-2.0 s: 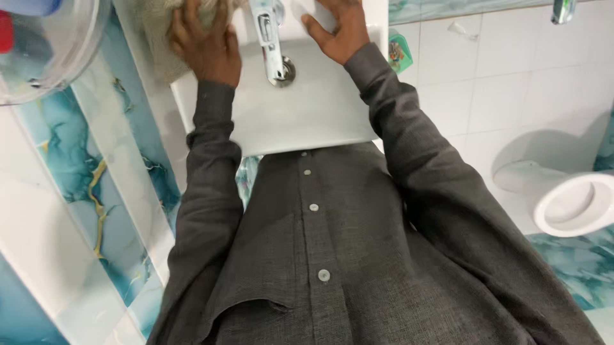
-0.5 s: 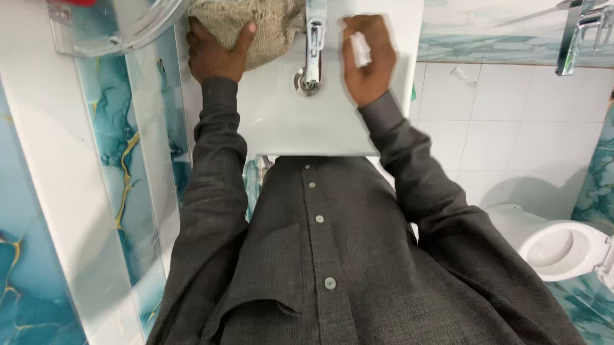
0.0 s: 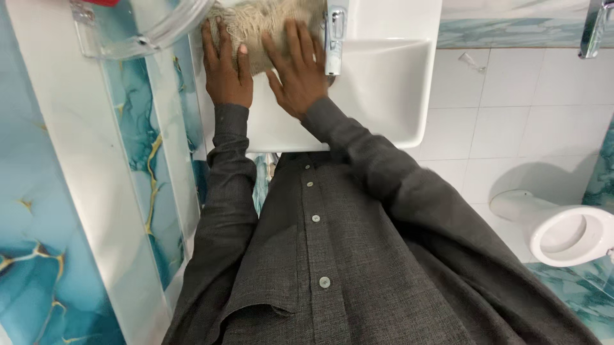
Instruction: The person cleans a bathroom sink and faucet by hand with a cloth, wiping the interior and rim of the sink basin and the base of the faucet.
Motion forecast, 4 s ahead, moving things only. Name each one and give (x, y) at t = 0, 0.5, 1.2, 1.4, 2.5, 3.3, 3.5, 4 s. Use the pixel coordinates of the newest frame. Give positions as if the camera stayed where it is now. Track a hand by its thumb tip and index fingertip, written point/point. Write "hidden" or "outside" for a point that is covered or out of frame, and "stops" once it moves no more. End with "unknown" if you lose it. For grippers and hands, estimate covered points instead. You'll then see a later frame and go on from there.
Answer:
beige frayed cloth: (261, 29) (265, 31) (258, 25) (211, 17) (286, 18) (266, 106) (259, 75) (278, 125)
left hand: (245, 45)/(220, 19) (242, 27)/(229, 15) (233, 51)/(225, 35) (213, 47)/(217, 40) (249, 27)/(241, 9) (257, 132)/(263, 119) (255, 99)/(258, 88) (271, 138)/(255, 120)
right hand: (267, 69)/(266, 33) (259, 64)/(277, 16) (241, 57)/(246, 22) (206, 56)/(208, 24) (275, 56)/(273, 20) (278, 141)/(261, 117) (274, 116)/(259, 89) (288, 159)/(282, 124)

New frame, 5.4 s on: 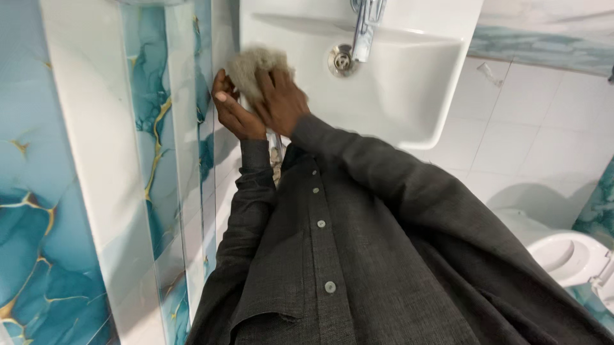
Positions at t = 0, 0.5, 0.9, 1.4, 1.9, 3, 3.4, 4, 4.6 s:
beige frayed cloth: (255, 73) (322, 56) (315, 54) (296, 52) (267, 47) (300, 112) (276, 112) (286, 96) (273, 105)
left hand: (218, 93)/(220, 69) (224, 89)/(227, 72) (225, 91)/(229, 74) (227, 90)/(231, 75) (226, 93)/(226, 76) (230, 104)/(226, 78) (228, 102)/(225, 75) (226, 92)/(226, 73) (228, 90)/(229, 71)
right hand: (254, 100)/(257, 68) (301, 62)/(316, 59) (297, 82)/(309, 60) (284, 77)/(293, 48) (278, 76)/(273, 49) (329, 118)/(310, 110) (313, 121)/(288, 116) (318, 110)/(297, 97) (290, 131)/(289, 112)

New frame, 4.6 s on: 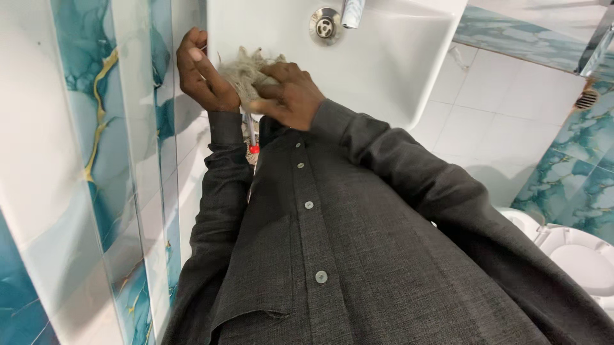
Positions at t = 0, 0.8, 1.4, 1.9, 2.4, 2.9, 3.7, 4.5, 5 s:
beige frayed cloth: (249, 79) (275, 95) (335, 53) (337, 60) (421, 41) (410, 25) (378, 28) (306, 85) (384, 102)
left hand: (196, 54)/(198, 33) (201, 60)/(208, 36) (205, 57)/(213, 45) (204, 51)/(208, 40) (205, 54)/(200, 40) (310, 64)/(306, 56) (304, 59)/(302, 59) (294, 46)/(299, 52) (304, 51)/(305, 60)
right hand: (267, 109)/(267, 89) (290, 118)/(284, 93) (357, 70)/(351, 51) (350, 81)/(354, 78) (407, 76)/(427, 48) (409, 41)/(439, 14) (382, 52)/(377, 35) (305, 108)/(303, 85) (368, 129)/(380, 113)

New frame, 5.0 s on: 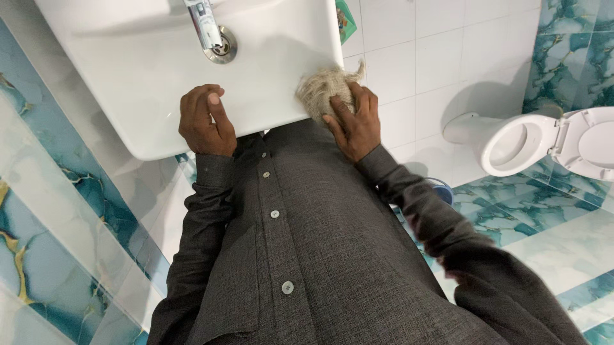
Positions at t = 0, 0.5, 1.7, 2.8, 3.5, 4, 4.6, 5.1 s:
beige frayed cloth: (326, 92) (314, 5) outside outside outside (269, 1) (270, 13) outside
left hand: (212, 92)/(222, 93) (212, 97)/(218, 98) (214, 97)/(212, 98) (221, 95)/(220, 98) stops
right hand: (321, 125)/(327, 105) (308, 1)/outside outside outside (313, 24)/(309, 14) (270, 34)/(249, 26) (283, 46)/(272, 33) outside

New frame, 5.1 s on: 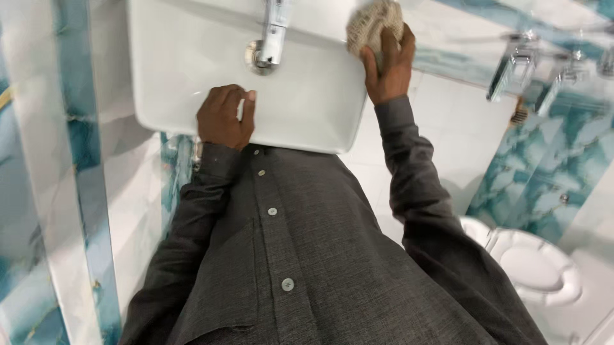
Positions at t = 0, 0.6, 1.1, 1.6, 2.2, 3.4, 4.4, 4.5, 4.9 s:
beige frayed cloth: (372, 27) (369, 39) (360, 135) (361, 92) (362, 28) (130, 50) outside outside outside
left hand: (253, 92)/(245, 98) (254, 89)/(249, 93) (254, 92)/(248, 96) (250, 93)/(243, 95) (255, 92)/(247, 95) (132, 68)/(118, 44) (199, 11)/outside (203, 6)/outside outside
right hand: (369, 50)/(388, 29) (361, 57)/(384, 36) (359, 138)/(356, 129) unknown

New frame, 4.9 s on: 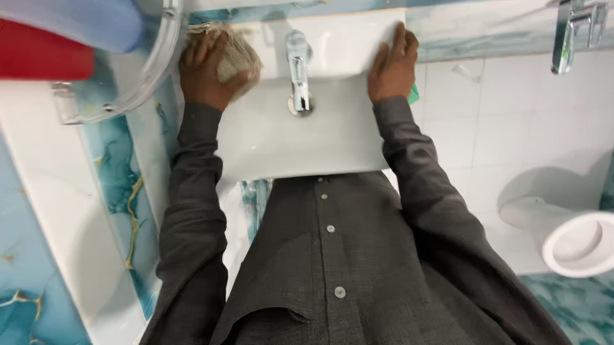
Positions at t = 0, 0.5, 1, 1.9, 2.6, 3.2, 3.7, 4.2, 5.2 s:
beige frayed cloth: (228, 56) (247, 60) (228, 59) (250, 46) (234, 59) (197, 102) (211, 142) (206, 70) (209, 77)
left hand: (256, 76)/(230, 34) (274, 99)/(259, 46) (258, 90)/(238, 39) (279, 77)/(263, 35) (252, 83)/(226, 41) (207, 94)/(180, 92) (216, 138)/(192, 136) (188, 37)/(176, 36) (218, 69)/(188, 54)
right hand: (383, 46)/(402, 22) (388, 42)/(412, 19) (377, 38)/(398, 15) (372, 29)/(391, 8) (371, 32)/(384, 15) (366, 36)/(379, 32) (375, 40)/(388, 31) (369, 39)/(383, 36) (363, 37)/(379, 42)

